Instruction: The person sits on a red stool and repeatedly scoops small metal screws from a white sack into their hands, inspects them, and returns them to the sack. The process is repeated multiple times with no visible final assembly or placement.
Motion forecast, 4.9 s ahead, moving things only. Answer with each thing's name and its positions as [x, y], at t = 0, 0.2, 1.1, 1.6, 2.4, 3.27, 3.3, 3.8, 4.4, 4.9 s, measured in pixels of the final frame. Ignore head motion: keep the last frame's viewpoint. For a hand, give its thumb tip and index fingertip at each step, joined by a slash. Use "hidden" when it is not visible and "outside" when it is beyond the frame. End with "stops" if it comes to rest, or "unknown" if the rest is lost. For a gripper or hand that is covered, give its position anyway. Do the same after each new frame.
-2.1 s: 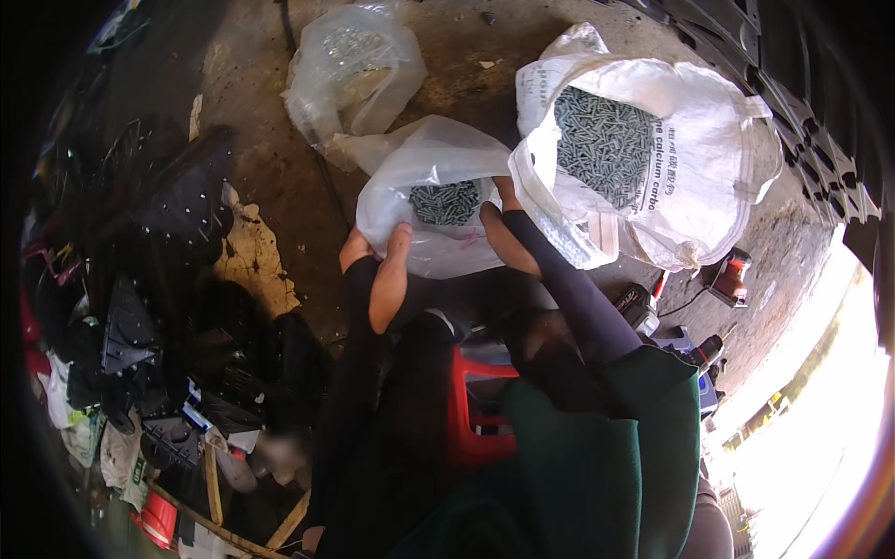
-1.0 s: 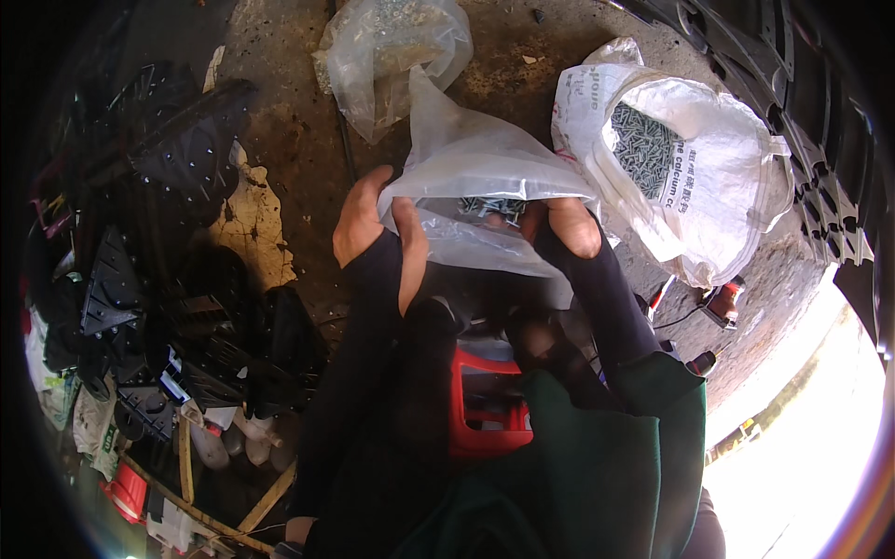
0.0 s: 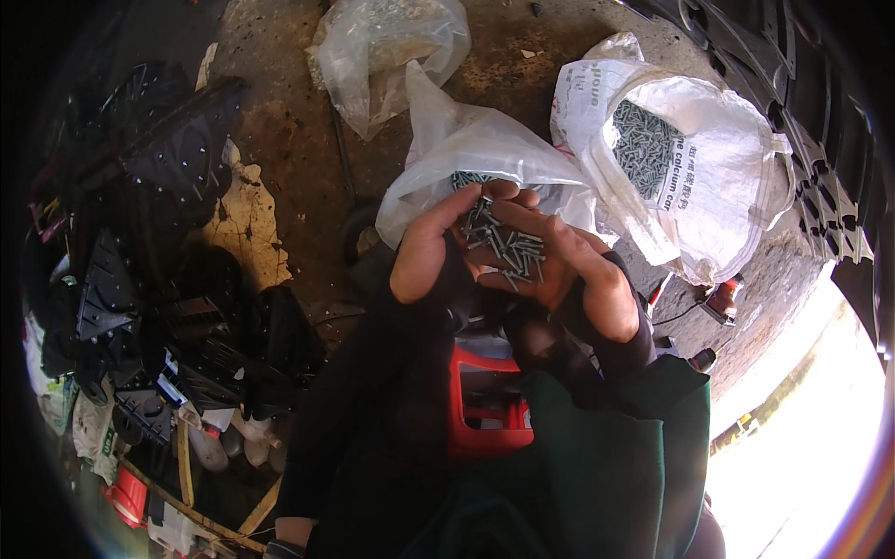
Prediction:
handful of silver screws: [506, 243] [506, 246] [475, 219] [465, 216] [481, 246] [481, 262] [481, 262] [460, 248] [472, 235] [488, 244]
left hand: [468, 185]/[510, 189] [471, 186]/[509, 194] [464, 208]/[494, 186] [444, 193]/[486, 184] [459, 212]/[496, 199] [481, 229]/[508, 232] [481, 230]/[509, 234] [464, 217]/[486, 216] [506, 236]/[504, 218] [510, 236]/[508, 222]
right hand: [567, 209]/[496, 217] [574, 206]/[498, 214] [741, 260]/[583, 239] [774, 210]/[700, 169] [521, 199]/[489, 195] [509, 193]/[472, 207] [511, 192]/[472, 205] [533, 208]/[499, 184] [519, 204]/[482, 189] [522, 204]/[484, 187]

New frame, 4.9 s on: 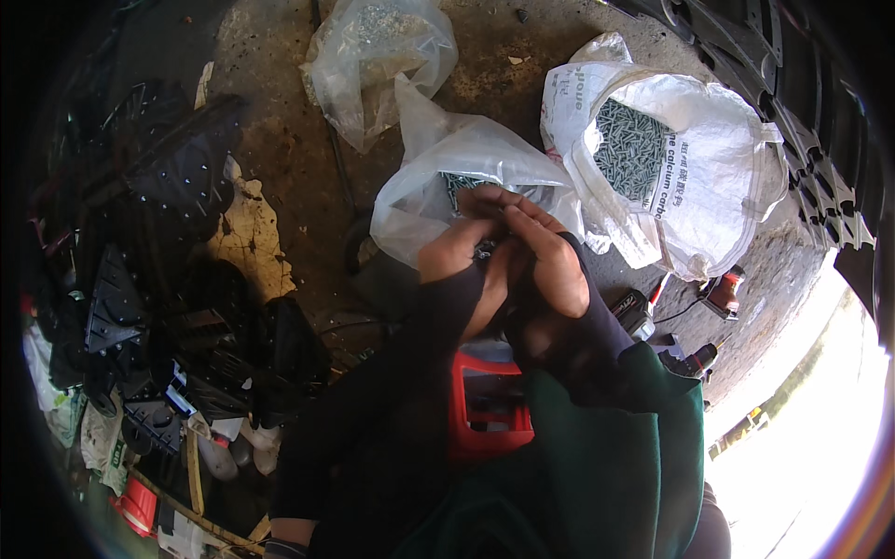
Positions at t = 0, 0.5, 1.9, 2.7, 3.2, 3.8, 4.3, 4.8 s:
handful of silver screws: [482, 250] [482, 254] [446, 246] [449, 230] [424, 230] [449, 223] [454, 221] [454, 228]
left hand: [503, 241]/[501, 228] [499, 241]/[493, 227] [480, 243]/[474, 237] [414, 208]/[481, 178] [394, 202]/[446, 176] [419, 187]/[476, 179] [428, 186]/[485, 180] [420, 186]/[490, 181]
right hand: [513, 210]/[475, 194] [506, 221]/[468, 199] [543, 226]/[508, 214] [510, 276]/[494, 233] [454, 236]/[428, 202] [493, 214]/[485, 202] [595, 222]/[551, 238] [586, 283]/[596, 232]

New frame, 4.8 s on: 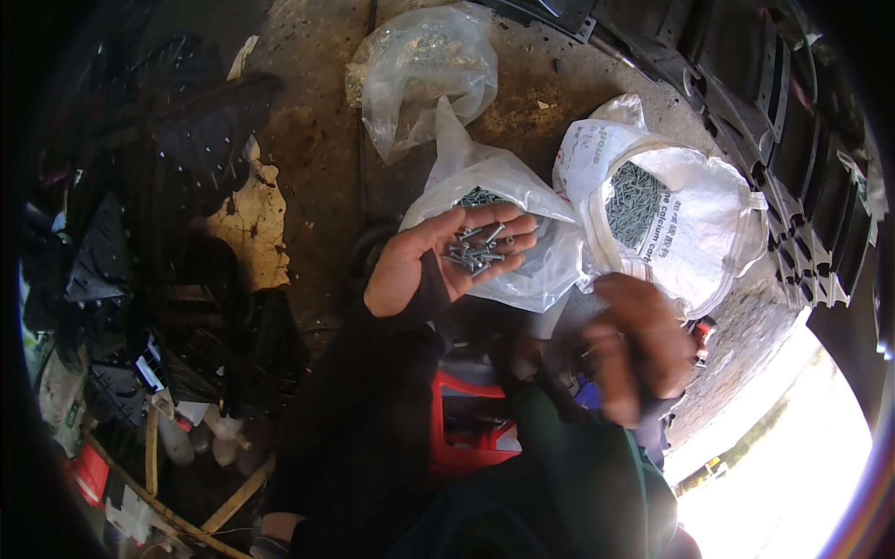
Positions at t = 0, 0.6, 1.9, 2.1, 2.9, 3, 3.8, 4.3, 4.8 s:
handful of silver screws: [477, 249] hidden [488, 249] [483, 248] [494, 242] [492, 244] [488, 248] [489, 260] [487, 265]
left hand: [455, 205]/[513, 212] [451, 206]/[516, 223] [445, 197]/[511, 219] [442, 196]/[509, 218] [442, 205]/[516, 224] [444, 209]/[515, 228] [449, 204]/[508, 213] [472, 226]/[512, 229] [469, 228]/[510, 233]
right hand: [589, 311]/[605, 268] [472, 289]/[469, 254] [704, 270]/[708, 247] [702, 278]/[709, 247] [486, 293]/[486, 254] [486, 294]/[480, 259] [524, 258]/[519, 243] [591, 295]/[603, 266] [528, 275]/[527, 260]

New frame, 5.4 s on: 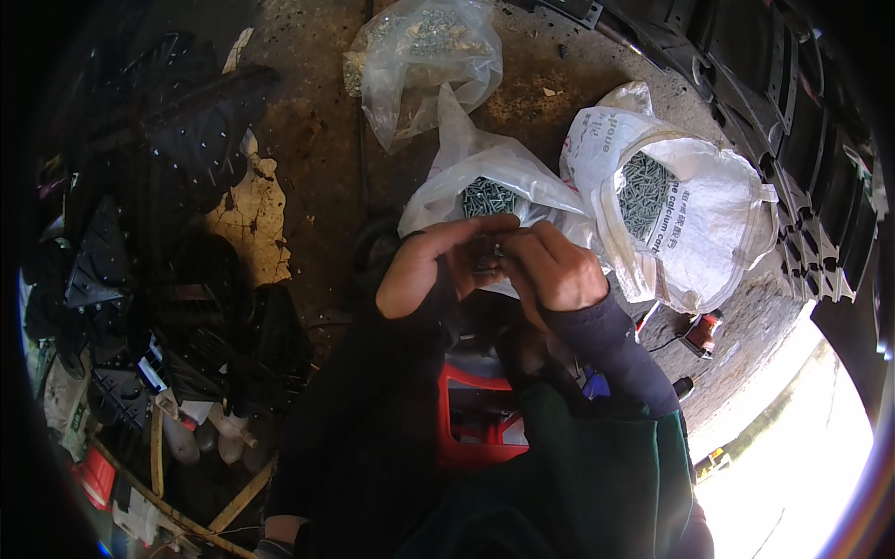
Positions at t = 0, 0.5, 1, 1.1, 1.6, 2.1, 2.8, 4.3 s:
handful of silver screws: [488, 257] [488, 248] [486, 242] [485, 242] [484, 240] [469, 251] hidden hidden
left hand: [468, 220]/[509, 224] [473, 210]/[518, 215] [459, 200]/[516, 214] [457, 197]/[514, 211] [460, 200]/[512, 214] [457, 193]/[518, 217] [460, 203]/[511, 221] [480, 230]/[508, 222]
right hand: [516, 267]/[514, 254] [704, 277]/[707, 267] [507, 281]/[501, 263] [505, 277]/[501, 262] [505, 273]/[500, 257] [486, 257]/[478, 230] [490, 252]/[489, 226] [533, 276]/[531, 256]

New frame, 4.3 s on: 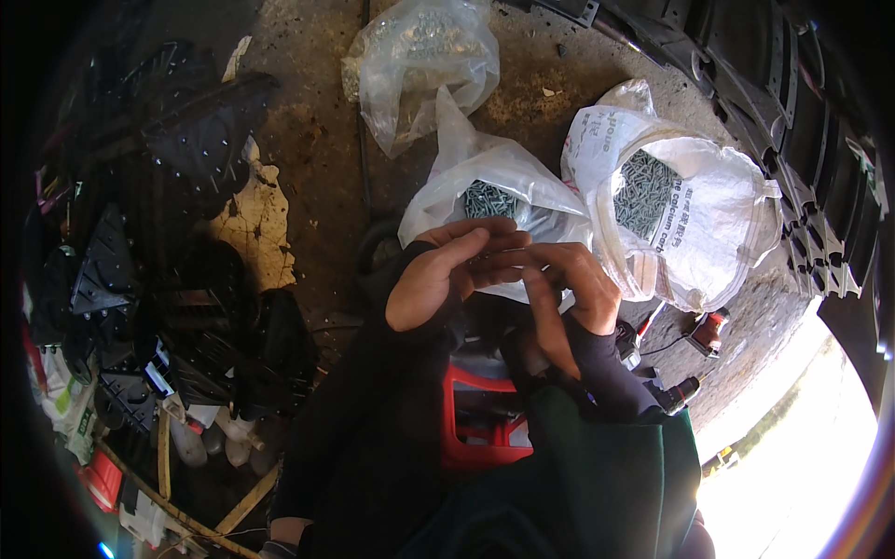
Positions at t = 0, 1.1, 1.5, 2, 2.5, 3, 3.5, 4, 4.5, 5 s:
translucent plastic bag of screws: [489, 196] [489, 196] [489, 196] [493, 211] [503, 207] [496, 210] [509, 196] stops
left hand: [480, 232]/[509, 224] [485, 261]/[517, 211] [457, 254]/[492, 240] [409, 61]/[413, 53] [455, 230]/[437, 187] [426, 222]/[414, 184] [476, 227]/[482, 197] [487, 227]/[506, 220] [482, 234]/[509, 227] [461, 233]/[480, 219]
right hand: [535, 278]/[531, 258] [506, 294]/[505, 275] [504, 293]/[501, 268] [530, 229]/[535, 208] [501, 221]/[494, 182] [512, 201]/[506, 189] [564, 213]/[514, 194] [580, 236]/[512, 208] [579, 232]/[514, 212] [571, 209]/[521, 206]

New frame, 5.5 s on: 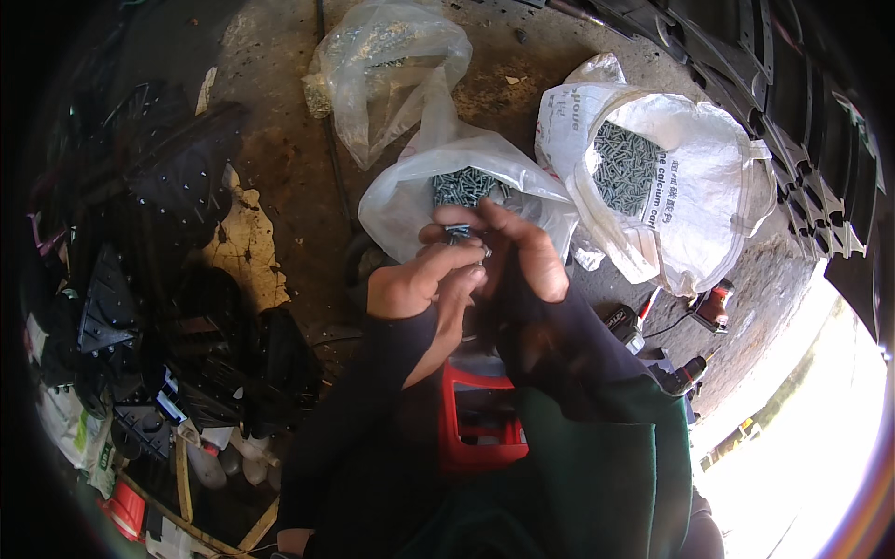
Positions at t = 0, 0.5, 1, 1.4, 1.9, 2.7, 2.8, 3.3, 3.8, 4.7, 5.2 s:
translucent plastic bag of screws: [461, 189] [461, 189] [461, 189] [461, 189] [461, 189] [468, 203] [461, 191] [444, 195] [451, 207] [456, 212] [429, 276]
handful of silver screws: [494, 223] [476, 215] [519, 288] hidden hidden hidden hidden hidden hidden hidden hidden
left hand: [470, 270]/[483, 253] [373, 222]/[375, 216] [420, 287]/[430, 283] [452, 268]/[453, 258] [466, 283]/[460, 273] [482, 257]/[475, 271] [481, 235]/[480, 258] [454, 293]/[455, 297] [444, 300]/[438, 287] [400, 274]/[405, 278] [376, 305]/[379, 299]
right hand: [492, 202]/[440, 219] [523, 180]/[465, 178] [612, 254]/[505, 239] [701, 225]/[690, 185] [506, 339]/[505, 314] [678, 283]/[704, 241] [563, 351]/[583, 304] [532, 315]/[520, 289] [510, 222]/[515, 166] [544, 199]/[560, 164] [505, 250]/[499, 219]

